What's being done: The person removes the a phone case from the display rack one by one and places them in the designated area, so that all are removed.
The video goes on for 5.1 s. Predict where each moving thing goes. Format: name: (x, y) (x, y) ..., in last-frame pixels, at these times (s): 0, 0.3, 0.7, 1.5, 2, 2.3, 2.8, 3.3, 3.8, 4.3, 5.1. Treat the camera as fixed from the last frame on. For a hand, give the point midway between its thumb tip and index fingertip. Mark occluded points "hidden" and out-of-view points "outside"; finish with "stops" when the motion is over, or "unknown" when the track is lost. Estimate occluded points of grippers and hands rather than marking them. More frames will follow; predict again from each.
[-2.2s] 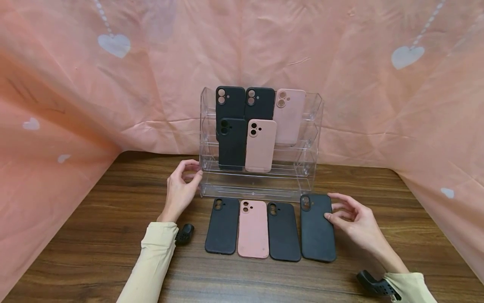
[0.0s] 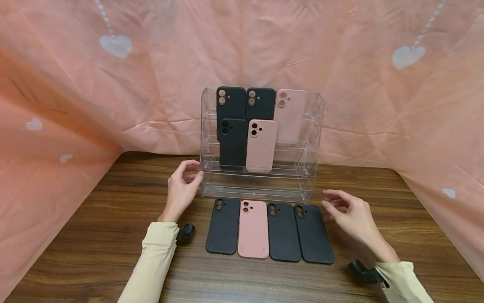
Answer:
pink phone case: (261, 146) (261, 146) (261, 146) (261, 146) (261, 146) (261, 146) (261, 146) (261, 146) (262, 147) (267, 141) (273, 150)
right hand: (327, 198) (330, 187) (326, 175) (300, 154) (291, 150) (286, 149) (281, 148) (280, 146) (280, 146) (285, 142) (293, 148)

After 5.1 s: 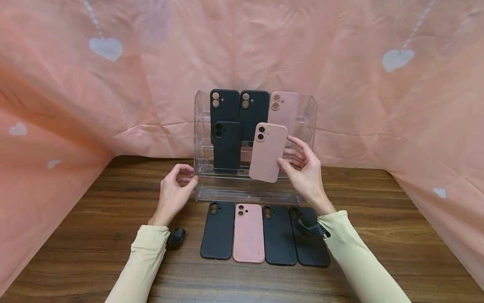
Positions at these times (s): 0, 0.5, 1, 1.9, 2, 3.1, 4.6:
pink phone case: (268, 152) (277, 159) (290, 169) (316, 178) (318, 179) (340, 204) (344, 233)
right hand: (287, 150) (297, 155) (309, 162) (337, 170) (339, 171) (359, 192) (356, 218)

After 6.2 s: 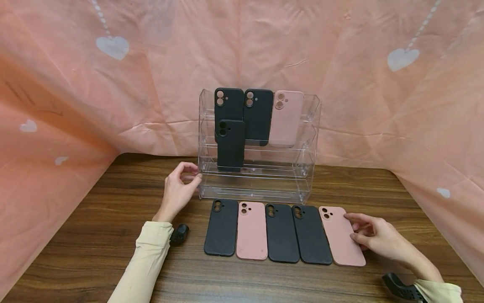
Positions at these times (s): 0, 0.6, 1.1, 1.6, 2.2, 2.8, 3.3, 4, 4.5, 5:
right hand: (350, 227) (352, 221) (345, 208) (339, 193) (331, 179) (317, 165) (305, 159) (283, 150) (267, 149) (258, 148)

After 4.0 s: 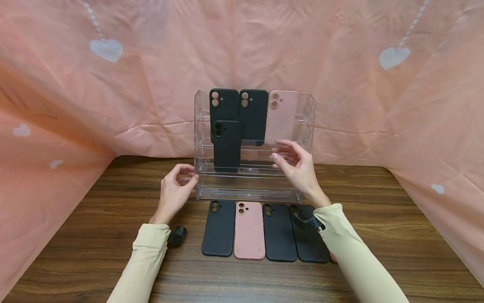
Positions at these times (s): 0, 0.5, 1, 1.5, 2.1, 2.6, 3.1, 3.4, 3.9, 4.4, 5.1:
black phone case: (227, 146) (227, 146) (227, 146) (227, 146) (227, 146) (228, 146) (232, 141) (234, 141) (240, 147) (247, 155) (258, 163)
right hand: (279, 149) (263, 149) (254, 148) (249, 146) (245, 145) (246, 145) (250, 140) (252, 141) (259, 147) (266, 153) (277, 159)

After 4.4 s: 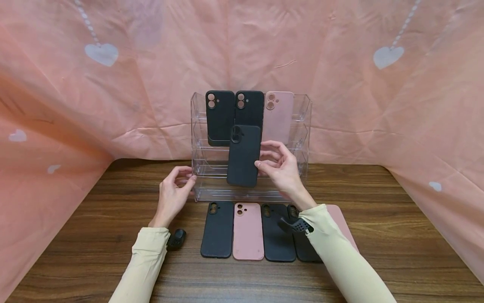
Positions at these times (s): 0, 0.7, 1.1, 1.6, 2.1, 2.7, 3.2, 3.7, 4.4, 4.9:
black phone case: (244, 156) (255, 164) (261, 167) (271, 170) (287, 172) (304, 179) (319, 185) (330, 192) (348, 202) (358, 212)
right hand: (263, 154) (273, 160) (280, 163) (290, 166) (306, 169) (323, 174) (339, 181) (351, 187) (367, 196) (377, 206)

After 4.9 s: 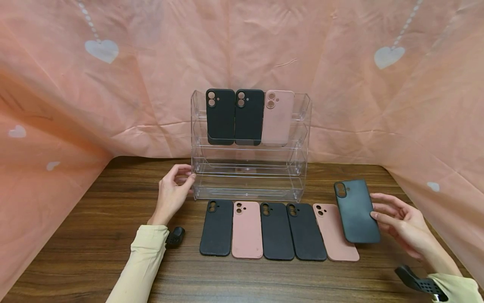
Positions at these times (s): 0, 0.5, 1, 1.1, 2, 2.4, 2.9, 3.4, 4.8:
black phone case: (357, 211) (368, 221) (369, 228) (369, 228) (366, 231) stops
right hand: (376, 206) (385, 215) (384, 220) (382, 220) (378, 225) (379, 226) (378, 226) (377, 222) (350, 192)

